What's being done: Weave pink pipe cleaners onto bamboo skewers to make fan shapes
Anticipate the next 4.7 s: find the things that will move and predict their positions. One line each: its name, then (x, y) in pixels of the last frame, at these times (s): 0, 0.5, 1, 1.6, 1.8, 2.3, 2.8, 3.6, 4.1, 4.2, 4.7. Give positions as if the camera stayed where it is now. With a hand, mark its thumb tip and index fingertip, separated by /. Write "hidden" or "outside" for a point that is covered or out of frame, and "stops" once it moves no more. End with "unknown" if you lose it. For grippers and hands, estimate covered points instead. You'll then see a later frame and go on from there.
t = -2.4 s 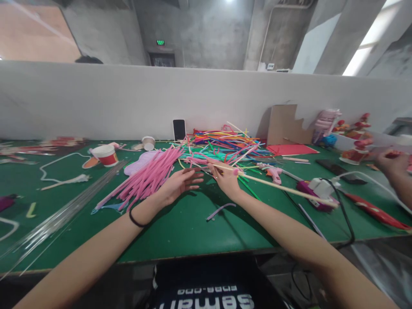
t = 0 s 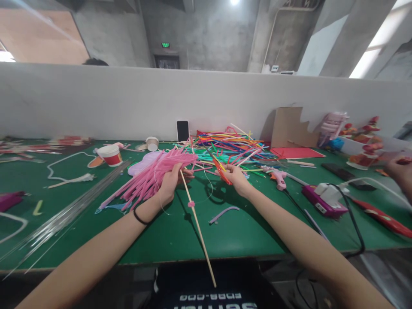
red-handled scissors: (221, 170) (239, 160) (234, 162) (214, 174) (214, 174) (215, 173) (217, 171) (218, 172) (218, 171) stops
right hand: (216, 170)/(220, 171) (226, 160)/(226, 170) (215, 168)/(222, 169) (216, 180)/(217, 172) (214, 181)/(217, 173) (214, 178)/(219, 172) (215, 177)/(220, 172) (217, 178)/(219, 175) (217, 177)/(219, 173) (216, 177)/(219, 172) (221, 173)/(223, 166)

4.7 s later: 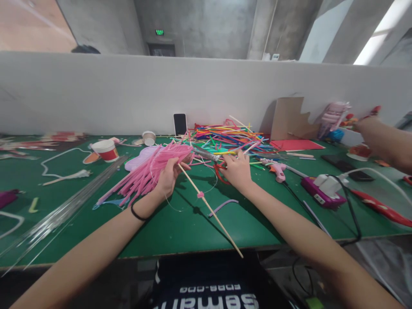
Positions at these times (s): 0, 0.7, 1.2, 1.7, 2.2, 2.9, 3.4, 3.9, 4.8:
pink woven fan on a bamboo skewer with wire hoop: (191, 181) (183, 184) (178, 186) (184, 186) stops
red-handled scissors: (216, 161) (214, 164) (213, 165) (214, 165) (212, 166) (212, 167) (212, 167) (219, 162) (218, 179)
left hand: (179, 158)/(187, 167) (177, 158)/(182, 160) (176, 159)/(182, 158) (179, 159)/(185, 157) (180, 160)/(181, 157) (180, 161)/(181, 159) (180, 161)/(182, 158) (181, 161)/(186, 157) (187, 162)/(192, 165)
right hand: (219, 167)/(222, 160) (219, 170)/(220, 165) (215, 171)/(219, 165) (207, 177)/(222, 164) (211, 174)/(218, 166) (212, 172)/(218, 163) (213, 172)/(218, 168) (210, 172)/(225, 161) (193, 150)/(197, 163)

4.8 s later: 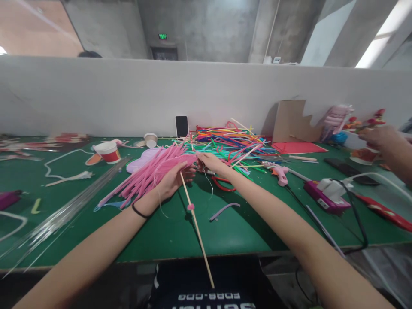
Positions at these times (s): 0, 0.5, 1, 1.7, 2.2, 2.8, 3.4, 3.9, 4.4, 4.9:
pink woven fan on a bamboo skewer with wire hoop: (186, 189) (187, 191) (188, 190) (188, 188) (187, 188) (191, 187) (194, 176) (167, 161) (171, 161) (167, 169)
left hand: (188, 165)/(194, 168) (191, 164)/(196, 170) (192, 167)/(194, 171) (191, 168)/(192, 167) (191, 167)/(190, 167) (191, 167)/(192, 166) (193, 167)/(195, 166) (181, 157)/(181, 158) (187, 162)/(189, 170) (190, 167)/(192, 164)
right hand: (195, 152)/(198, 165) (196, 158)/(202, 167) (194, 158)/(198, 167) (197, 158)/(199, 165) (197, 158)/(200, 165) (201, 156)/(202, 162) (205, 150)/(206, 156) (195, 163)/(196, 163) (182, 186)/(183, 185) (219, 183)/(222, 176)

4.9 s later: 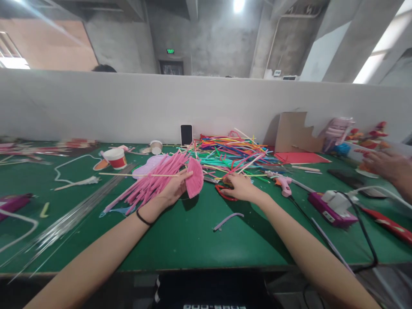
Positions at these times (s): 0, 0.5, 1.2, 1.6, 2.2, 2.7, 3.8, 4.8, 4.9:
red-handled scissors: (220, 183) (223, 180) (233, 175) (219, 178) (219, 178) (220, 175) (221, 176) stops
right hand: (223, 191)/(226, 185) (224, 182)/(229, 178) (223, 174)/(229, 172) (218, 182)/(223, 176) (211, 186)/(225, 173) (219, 179)/(224, 172) (221, 180)/(223, 173) (216, 181)/(226, 173) (216, 183)/(227, 174)

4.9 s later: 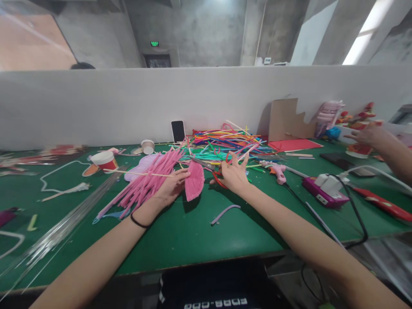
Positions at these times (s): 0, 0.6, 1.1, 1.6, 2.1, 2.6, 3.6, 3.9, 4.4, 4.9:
pink woven fan on a bamboo skewer with wire hoop: (170, 177) (176, 178) (176, 180) (179, 182) (180, 181) (203, 150) (203, 152) (203, 151) (202, 155) (172, 144)
red-handled scissors: (216, 173) (222, 174) (218, 184) stops
left hand: (192, 174)/(192, 170) (195, 179)/(195, 174) (196, 181)/(198, 179) (201, 185)/(198, 186) (203, 190)/(205, 190) (198, 178)/(201, 173) (193, 170)/(192, 174) (194, 170)/(193, 175) (187, 170)/(185, 177) (159, 160)/(157, 164)
right hand: (211, 178)/(222, 168) (221, 177)/(225, 171) (212, 168)/(213, 174) (207, 174)/(214, 183) (206, 175)/(212, 185) (223, 156)/(223, 166) (211, 165)/(212, 172) (211, 165)/(212, 171) (209, 168)/(213, 172) (214, 174)/(213, 173)

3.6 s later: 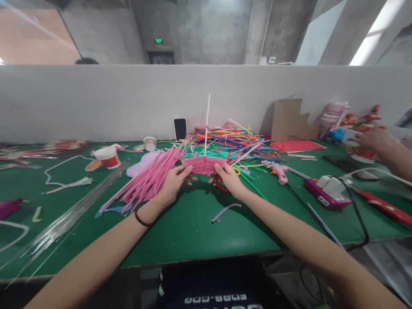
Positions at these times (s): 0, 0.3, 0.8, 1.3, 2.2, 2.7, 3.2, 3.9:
pink woven fan on a bamboo skewer with wire hoop: (205, 149) (205, 149) (204, 152) (174, 141) (216, 165) (220, 170) (217, 171) (215, 170)
left hand: (195, 167)/(194, 172) (195, 168)/(194, 173) (188, 167)/(186, 174) (161, 156)/(159, 161) (196, 174)/(195, 178) (173, 170)/(171, 171) (170, 164)/(169, 166) (197, 181)/(199, 181)
right hand: (212, 163)/(213, 170) (213, 163)/(213, 169) (211, 165)/(214, 170) (215, 172)/(214, 171) (229, 154)/(223, 156) (221, 160)/(219, 158) (218, 163)/(218, 161) (217, 162)/(217, 163)

